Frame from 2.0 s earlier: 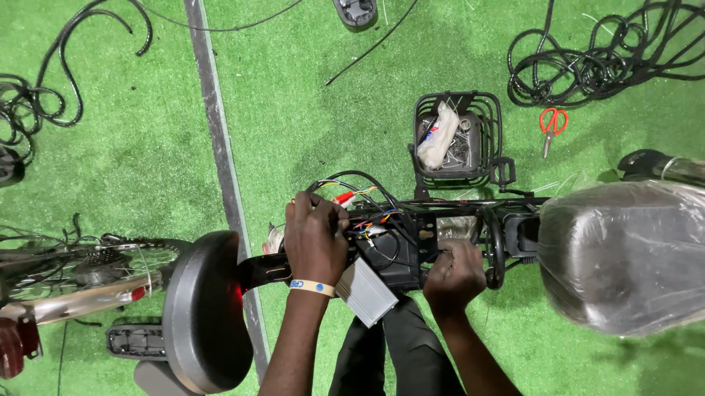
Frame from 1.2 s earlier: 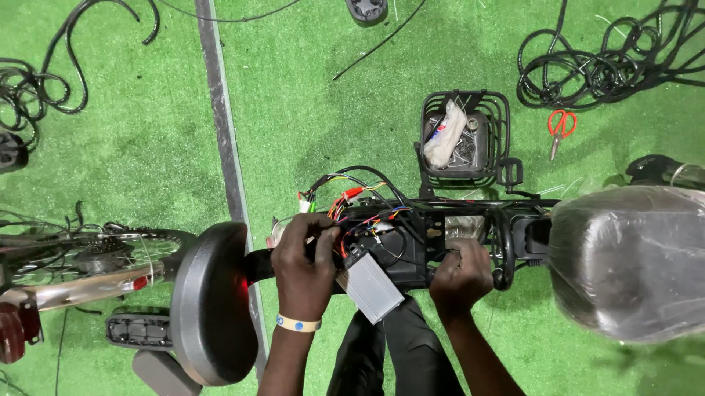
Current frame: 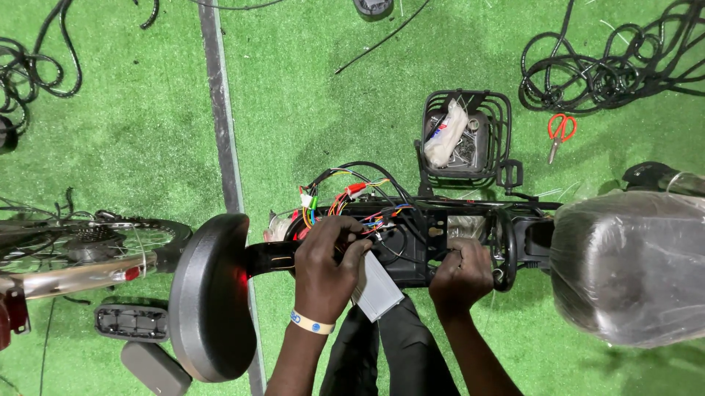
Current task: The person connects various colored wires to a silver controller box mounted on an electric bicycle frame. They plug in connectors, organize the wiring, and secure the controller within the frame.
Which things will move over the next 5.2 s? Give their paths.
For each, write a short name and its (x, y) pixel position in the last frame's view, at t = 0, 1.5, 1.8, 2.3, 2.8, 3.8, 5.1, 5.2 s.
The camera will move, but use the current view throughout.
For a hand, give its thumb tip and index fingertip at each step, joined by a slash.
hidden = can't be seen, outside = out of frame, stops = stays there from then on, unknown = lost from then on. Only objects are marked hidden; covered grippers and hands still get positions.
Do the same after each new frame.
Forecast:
bundle of colored wires with connectors: (344, 206) (338, 210) (338, 212) (338, 213) (338, 213) (332, 221) (337, 226) (344, 234)
left hand: (370, 239)/(360, 231) (354, 252)/(353, 251) (343, 258)/(355, 256) (347, 255)/(354, 261) (337, 247)/(332, 241) (316, 254)/(318, 253) (329, 254)/(311, 232) (328, 254)/(310, 233)
right hand: (462, 250)/(444, 251) (459, 256)/(447, 248) (461, 255)/(446, 247) (460, 255)/(447, 248) (464, 246)/(460, 235) (359, 211)/(351, 199) (363, 223)/(366, 232) (380, 240)/(382, 247)

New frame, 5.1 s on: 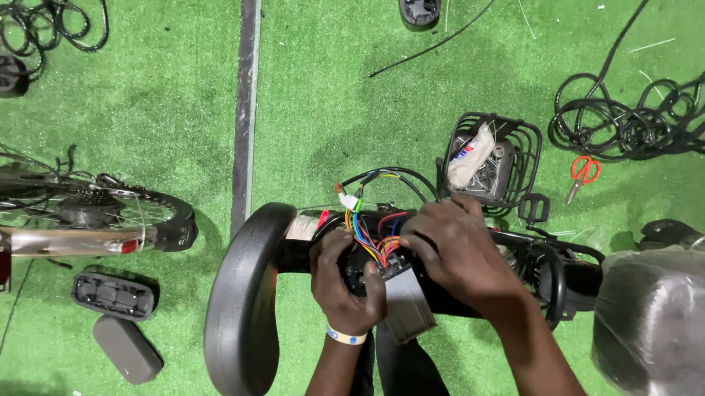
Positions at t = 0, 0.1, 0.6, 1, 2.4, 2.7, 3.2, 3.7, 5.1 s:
silver controller box: (405, 301) (405, 301) (405, 301) (391, 321) (459, 301) (455, 302) (475, 292) (409, 343) (423, 317)
bundle of colored wires with connectors: (377, 235) (383, 245) (400, 249) (395, 247) (410, 252) (405, 275) (413, 255) (433, 244) (451, 285)
left hand: (368, 265)/(351, 238) (369, 266)/(349, 238) (377, 262)/(359, 242) (358, 230)/(345, 225) (360, 254)/(368, 247) (349, 228)/(359, 211) (365, 229)/(355, 205) (391, 239)/(392, 210) (407, 332)/(424, 284)
right hand: (405, 237)/(403, 246) (419, 258)/(418, 266) (430, 278)/(444, 263) (371, 320)/(402, 281) (458, 322)/(448, 264) (489, 327)/(437, 272) (442, 304)/(464, 264) (416, 299)/(434, 314) (439, 278)/(435, 212)

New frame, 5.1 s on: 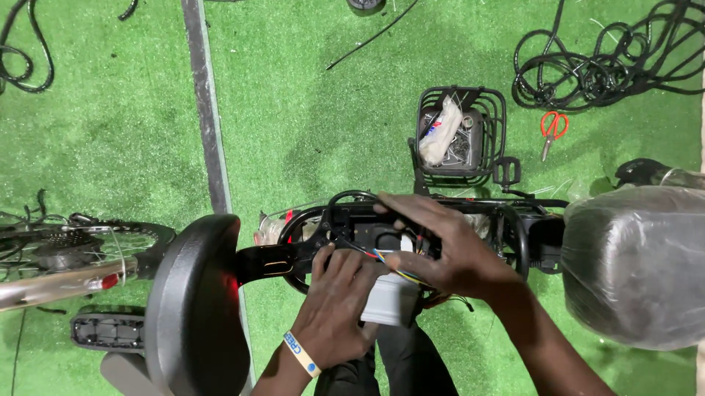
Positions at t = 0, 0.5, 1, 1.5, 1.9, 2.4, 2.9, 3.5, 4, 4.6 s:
silver controller box: (390, 299) (404, 325) (408, 307) (391, 272) (397, 253) (385, 253) (397, 261) (396, 285) (387, 273) (394, 251)
bundle of colored wires with connectors: (405, 264) (436, 282) (446, 276) (382, 227) (393, 220) (440, 229) (443, 238) (438, 273) (438, 263) (443, 231)
left hand: (377, 317)/(385, 268) (402, 342)/(389, 291) (411, 328)/(388, 277) (379, 293)/(382, 242) (393, 266)/(378, 231) (374, 282)/(377, 228) (383, 287)/(385, 240) (385, 300)/(386, 268) (386, 292)/(375, 255) (389, 272)/(381, 227)
right hand: (390, 260)/(379, 196) (415, 224)/(401, 217) (382, 222)/(365, 208) (389, 232)/(374, 209) (393, 231)/(382, 206) (451, 260)/(457, 253) (433, 272)/(433, 272) (430, 241)/(417, 253) (432, 246)/(423, 237) (435, 250)/(444, 244)

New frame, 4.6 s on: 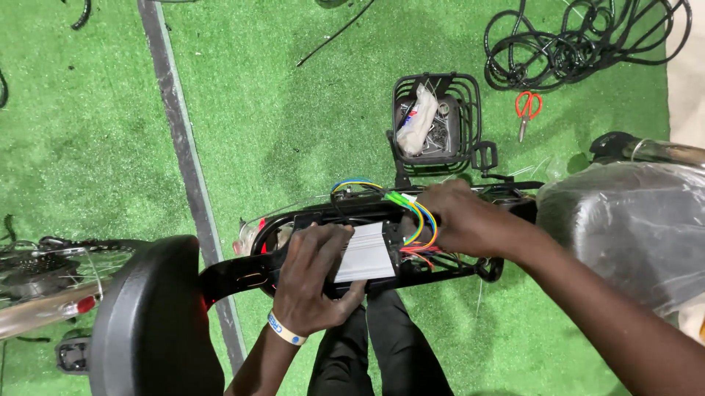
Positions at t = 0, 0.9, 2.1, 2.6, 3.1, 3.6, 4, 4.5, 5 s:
silver controller box: (365, 252) (361, 248) (361, 255) (362, 256) (364, 255) (366, 247) (363, 244) (363, 243) (366, 237)
left hand: (362, 273)/(349, 229) (362, 269)/(342, 228) (355, 273)/(350, 232) (367, 276)/(375, 226) (364, 274)/(378, 227) (376, 265)/(365, 222) (366, 265)/(356, 223) (362, 263)/(357, 228) (358, 259)/(362, 226)
right hand: (409, 245)/(418, 238) (413, 273)/(422, 252) (399, 261)/(403, 266) (397, 263)/(405, 274) (394, 258)/(438, 211) (399, 267)/(427, 247) (395, 272)/(410, 263) (396, 274)/(399, 251) (409, 270)/(412, 269)

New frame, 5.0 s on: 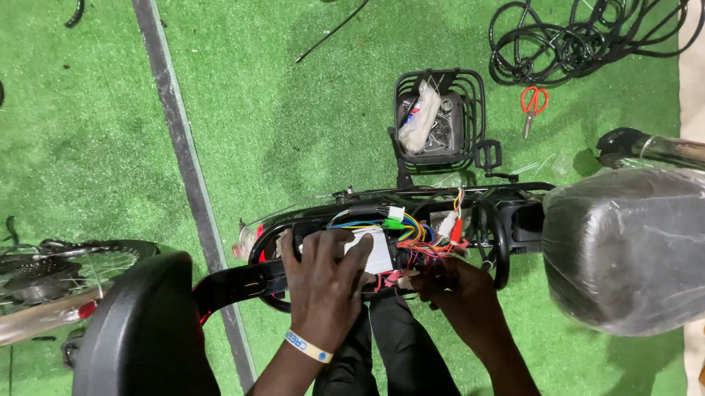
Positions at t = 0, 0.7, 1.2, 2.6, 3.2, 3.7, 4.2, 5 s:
silver controller box: (371, 250) (356, 257) (361, 256) (360, 261) (366, 268) (369, 268) (361, 263) (359, 275)
bundle of colored wires with connectors: (421, 242) (413, 251) (416, 254) (418, 242) (418, 247) (402, 247) (373, 234) (365, 245)
left hand: (363, 272)/(367, 239) (380, 293)/(369, 276) (366, 283)/(376, 270) (364, 301)/(363, 294) (356, 257)/(350, 239) (358, 261)/(361, 248) (320, 247)/(332, 237) (347, 271)/(339, 245)
right hand: (415, 281)/(418, 279) (399, 282)/(407, 279) (409, 295)/(417, 277) (417, 287)/(392, 284) (405, 292)/(388, 287) (415, 270)/(419, 254) (383, 234)/(392, 238) (383, 246)/(385, 227)

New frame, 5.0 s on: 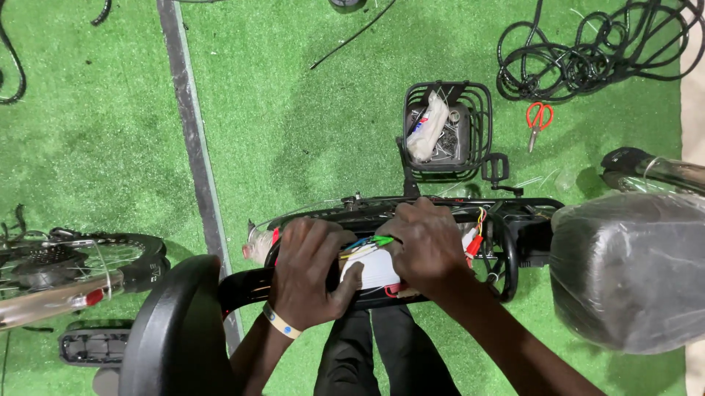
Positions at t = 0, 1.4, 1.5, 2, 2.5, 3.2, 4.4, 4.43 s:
silver controller box: (372, 267) (373, 277) (385, 268) (383, 281) (357, 244) (339, 230) (344, 225) (345, 226)
bundle of colored wires with connectors: (377, 242) (418, 239) (437, 235) (431, 251) (415, 214) (388, 180) stops
left hand: (362, 263)/(354, 239) (349, 259)/(324, 246) (368, 273)/(349, 252) (384, 305)/(381, 253) (360, 272)/(351, 218) (339, 252)/(326, 210) (353, 246)/(336, 200) (353, 247)/(336, 200)
right hand: (392, 246)/(395, 228) (430, 233)/(422, 230) (449, 228)/(442, 223) (446, 239)/(432, 228) (441, 274)/(447, 276) (389, 257)/(409, 233) (402, 237)/(405, 238) (404, 236)/(406, 238)

